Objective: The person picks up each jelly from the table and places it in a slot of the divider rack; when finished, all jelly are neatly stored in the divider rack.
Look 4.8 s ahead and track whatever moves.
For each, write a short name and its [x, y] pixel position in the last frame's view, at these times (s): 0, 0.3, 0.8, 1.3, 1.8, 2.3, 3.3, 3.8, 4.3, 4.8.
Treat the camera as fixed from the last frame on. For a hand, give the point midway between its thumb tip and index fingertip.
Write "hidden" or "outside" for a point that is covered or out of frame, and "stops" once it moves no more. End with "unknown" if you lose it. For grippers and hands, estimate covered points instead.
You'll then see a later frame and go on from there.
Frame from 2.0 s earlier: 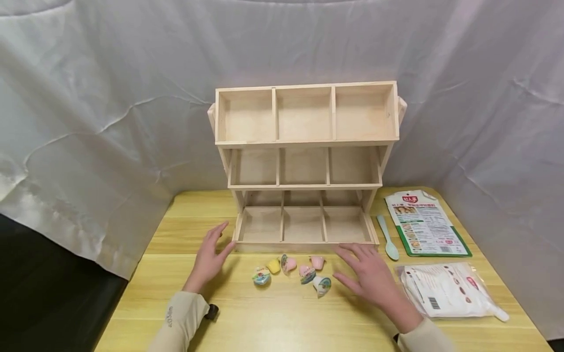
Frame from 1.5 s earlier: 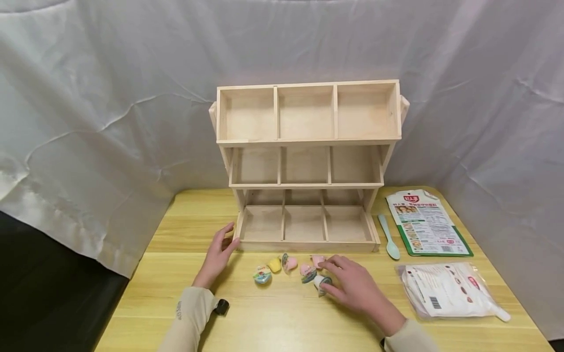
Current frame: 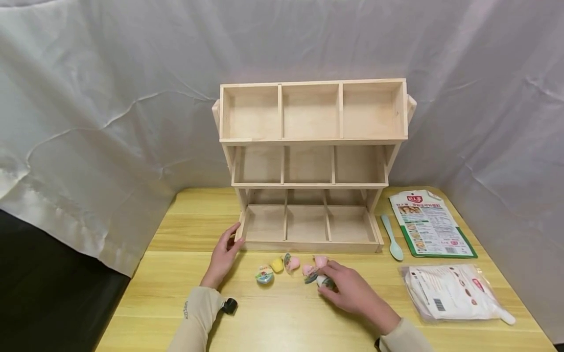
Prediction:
white jelly cup: [324, 282] [325, 281] [326, 274] [324, 267] [322, 259] [320, 250] [303, 231] [291, 225] [279, 218] [271, 215]
right hand: [319, 282] [319, 281] [322, 276] [320, 268] [318, 259] [316, 250] [302, 227] [290, 223] [279, 218] [272, 215]

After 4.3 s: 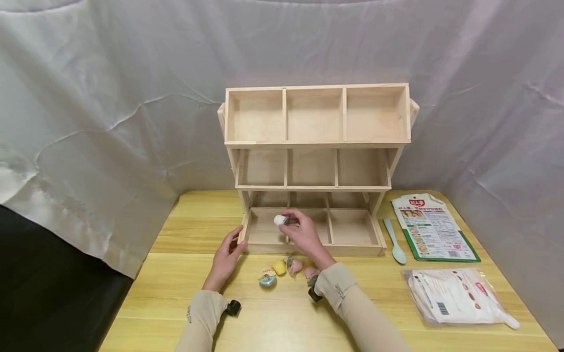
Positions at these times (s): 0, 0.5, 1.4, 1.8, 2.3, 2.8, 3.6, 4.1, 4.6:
white jelly cup: [282, 220] [274, 217] [260, 218] [258, 220] stops
right hand: [282, 220] [275, 218] [261, 215] [259, 217] [256, 219] stops

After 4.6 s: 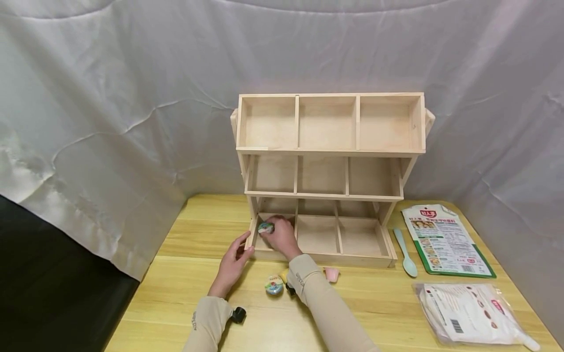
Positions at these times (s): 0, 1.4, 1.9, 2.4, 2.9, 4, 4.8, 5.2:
right hand: [265, 228] [265, 227] [270, 220] [309, 235] [326, 258] [328, 271] stops

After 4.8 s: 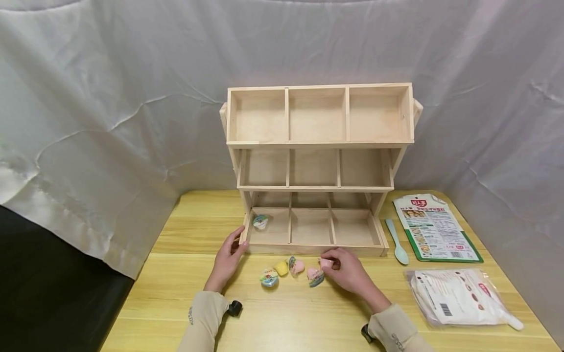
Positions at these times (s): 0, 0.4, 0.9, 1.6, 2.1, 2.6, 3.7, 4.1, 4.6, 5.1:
pink jelly cup: [326, 263] [329, 264] [328, 260] [327, 254] [326, 249] [322, 247] [312, 241] [305, 237] [295, 230] [288, 228]
right hand: [323, 264] [326, 263] [325, 258] [324, 250] [324, 244] [318, 243] [309, 237] [302, 234] [293, 226] [286, 225]

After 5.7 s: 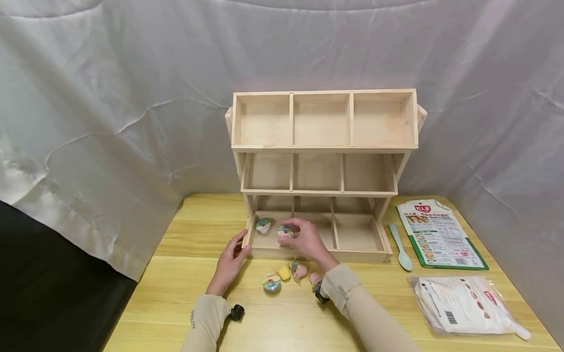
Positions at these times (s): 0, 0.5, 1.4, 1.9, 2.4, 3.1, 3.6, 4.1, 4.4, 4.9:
pink jelly cup: [285, 233] [281, 234] [277, 236] stops
right hand: [282, 232] [278, 233] [273, 237] [272, 237] [271, 238] [271, 236] [282, 232] [301, 249] [309, 263] [314, 276]

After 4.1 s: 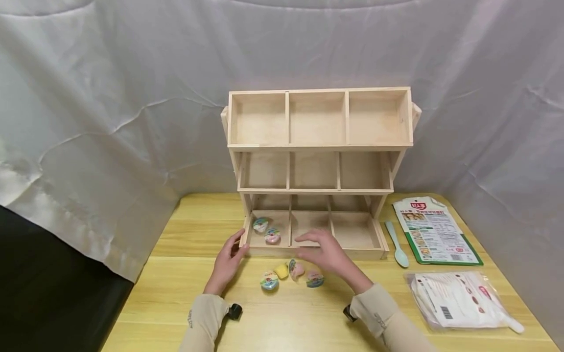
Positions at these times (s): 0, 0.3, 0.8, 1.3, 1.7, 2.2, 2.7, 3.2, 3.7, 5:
pink jelly cup with blue lid: [315, 280] [315, 280] [314, 278] [313, 278] [313, 275] [313, 264] [314, 255] [315, 249] [317, 244] [309, 228]
right hand: [298, 248] [306, 262] [311, 274] [311, 276] [312, 273] [312, 260] [311, 250] [313, 237] [312, 238] [305, 226]

